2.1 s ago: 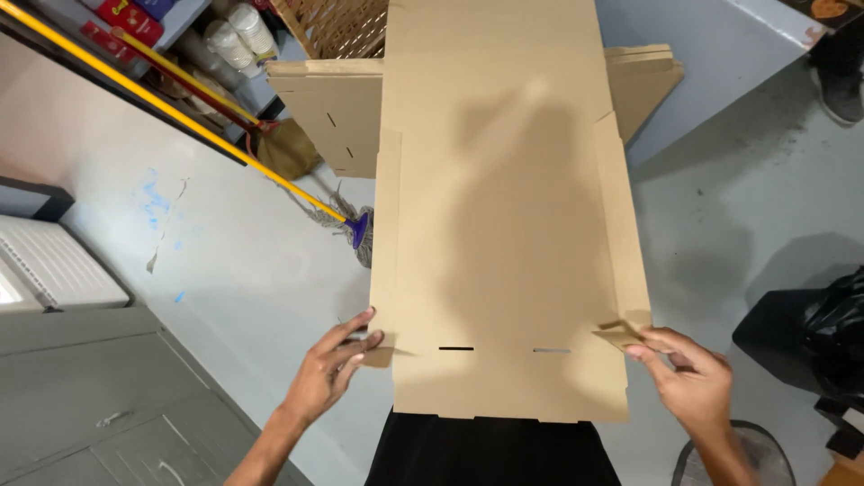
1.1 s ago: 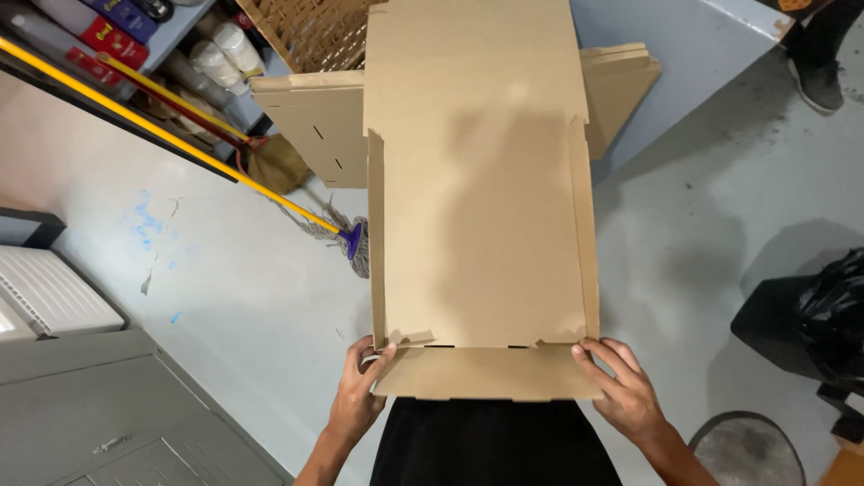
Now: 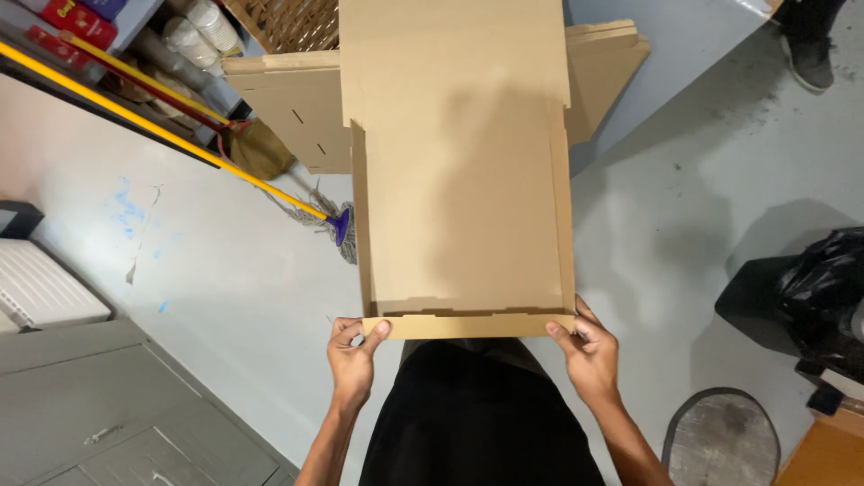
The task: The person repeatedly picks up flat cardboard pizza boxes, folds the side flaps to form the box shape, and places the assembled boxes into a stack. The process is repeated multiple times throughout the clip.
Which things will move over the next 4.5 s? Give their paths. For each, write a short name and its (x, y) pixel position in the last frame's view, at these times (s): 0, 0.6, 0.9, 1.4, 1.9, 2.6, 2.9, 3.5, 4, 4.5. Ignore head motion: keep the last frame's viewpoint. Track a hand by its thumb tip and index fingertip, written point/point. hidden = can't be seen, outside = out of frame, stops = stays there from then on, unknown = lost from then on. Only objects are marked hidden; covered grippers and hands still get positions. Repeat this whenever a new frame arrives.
cardboard pizza box: (459, 159) (464, 167) (463, 173) (459, 173) (460, 156) (450, 175) (458, 175) (459, 185) (455, 179) (456, 164)
left hand: (385, 324)/(381, 329) (407, 322)/(387, 319) (434, 331)/(419, 330) (442, 332)/(423, 333) (405, 327)/(414, 322) (337, 185)/(329, 172) (360, 162)/(369, 146) (366, 165)/(367, 157) (368, 185)/(356, 161) (358, 142)/(360, 122)
right hand: (551, 323)/(548, 322) (532, 330)/(546, 331) (501, 331)/(515, 325) (504, 336)/(521, 330) (619, 300)/(601, 277) (548, 185)/(557, 145) (559, 175)/(555, 154) (548, 175)/(549, 164) (538, 172)/(544, 146) (551, 110)/(560, 96)

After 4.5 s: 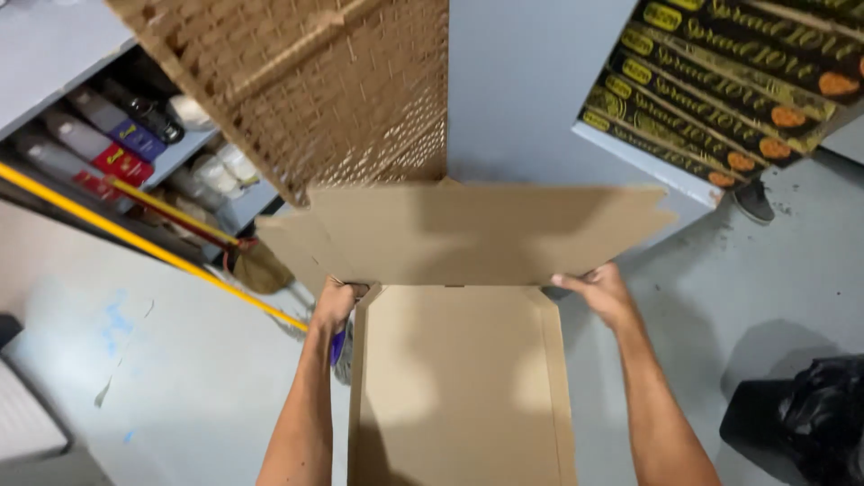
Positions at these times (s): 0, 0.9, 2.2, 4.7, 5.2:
cardboard pizza box: (462, 317) (455, 216) (464, 304) hidden hidden
left hand: (368, 291)/(371, 272) (391, 180)/(384, 187) (361, 321)/(352, 306) (412, 261)/(412, 231) (411, 267)/(414, 235)
right hand: (548, 281)/(553, 267) (527, 195)/(536, 193) (554, 351)/(557, 367) unknown

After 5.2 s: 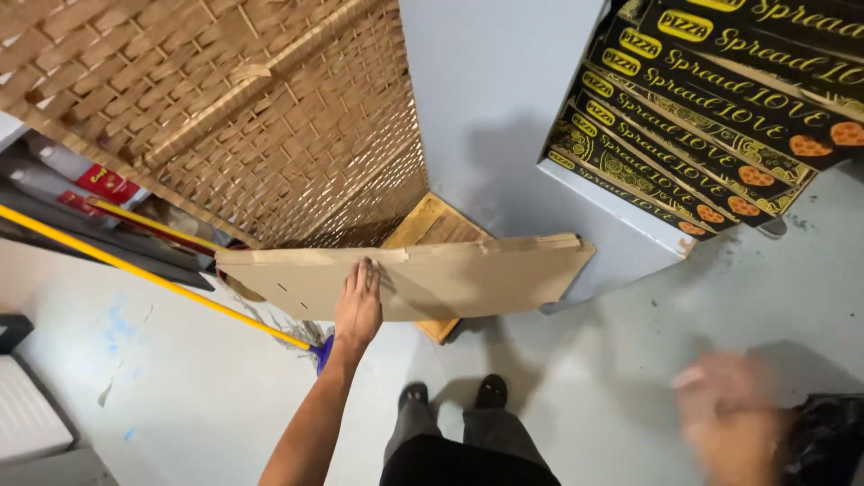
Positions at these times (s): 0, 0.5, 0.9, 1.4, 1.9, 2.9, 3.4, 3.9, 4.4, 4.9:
cardboard pizza box: (405, 283) (388, 308) (427, 278) (421, 384) (410, 411) (394, 428) (408, 383) (413, 362) (419, 365) (409, 371)
left hand: (372, 300)/(375, 266) (367, 331)/(367, 337) (273, 336)/(286, 316) (304, 456)/(294, 463) outside outside outside outside outside outside

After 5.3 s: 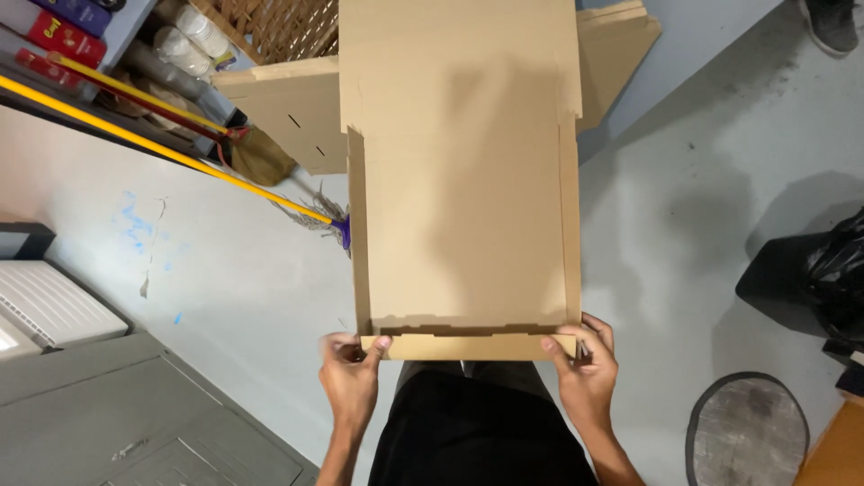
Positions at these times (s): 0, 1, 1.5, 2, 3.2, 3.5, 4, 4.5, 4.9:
cardboard pizza box: (463, 169) (468, 192) (456, 162) (448, 153) (457, 134) (449, 111) (450, 12) (460, 15) outside
left hand: (385, 339)/(358, 344) (445, 356)/(433, 349) (407, 409)/(427, 394) (345, 139)/(340, 116) (359, 141)/(355, 124) (351, 110)/(348, 86) outside (374, 12)/(358, 12) outside
right hand: (547, 341)/(555, 335) (503, 363)/(518, 360) (567, 178)/(590, 135) (555, 153)/(551, 133) (554, 123)/(558, 108) (574, 34)/(581, 19) outside outside outside

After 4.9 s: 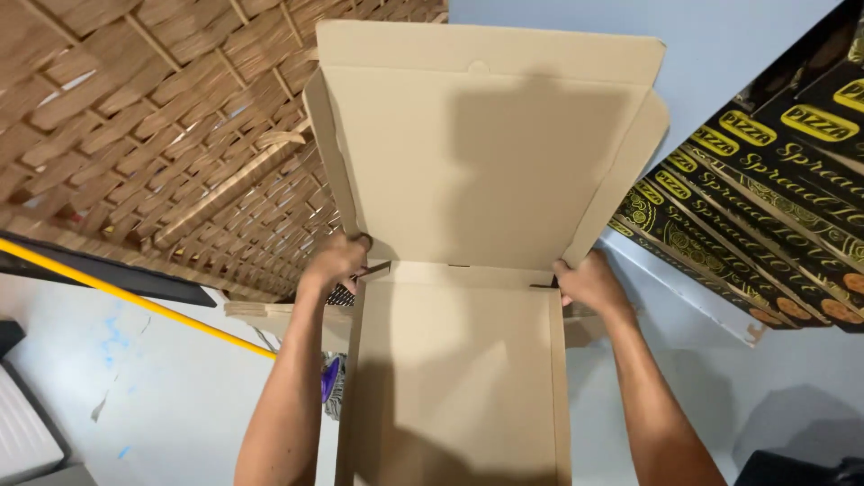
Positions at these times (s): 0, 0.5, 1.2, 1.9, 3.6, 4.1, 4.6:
cardboard pizza box: (462, 277) (462, 299) (460, 393) (473, 313) hidden hidden hidden
cardboard pizza box: hidden hidden hidden hidden (411, 334) (415, 339) (406, 371)
left hand: (367, 254)/(370, 270) (373, 290)/(373, 281) outside/(356, 420) (404, 410)/(388, 362) (386, 330)/(396, 294) (379, 350)/(395, 317) (365, 370)/(386, 355)
right hand: (557, 265)/(555, 276) (550, 285)/(571, 263) outside/(561, 430) (541, 410)/(559, 362) unknown

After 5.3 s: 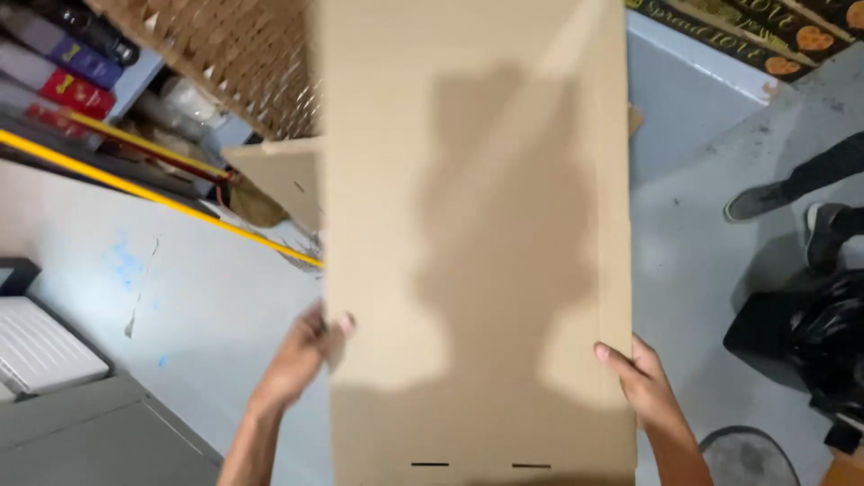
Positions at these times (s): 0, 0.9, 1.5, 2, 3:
cardboard pizza box: (478, 243) (476, 299) (506, 342) (482, 288) (457, 266)
left hand: (348, 331)/(357, 319) outside/(371, 455) (360, 463)/(345, 467) outside/(421, 473) (410, 433)/(377, 419)
right hand: (599, 356)/(592, 340) (625, 484)/(601, 468) (684, 440)/(696, 446) (603, 467)/(589, 454) (551, 419)/(572, 394)

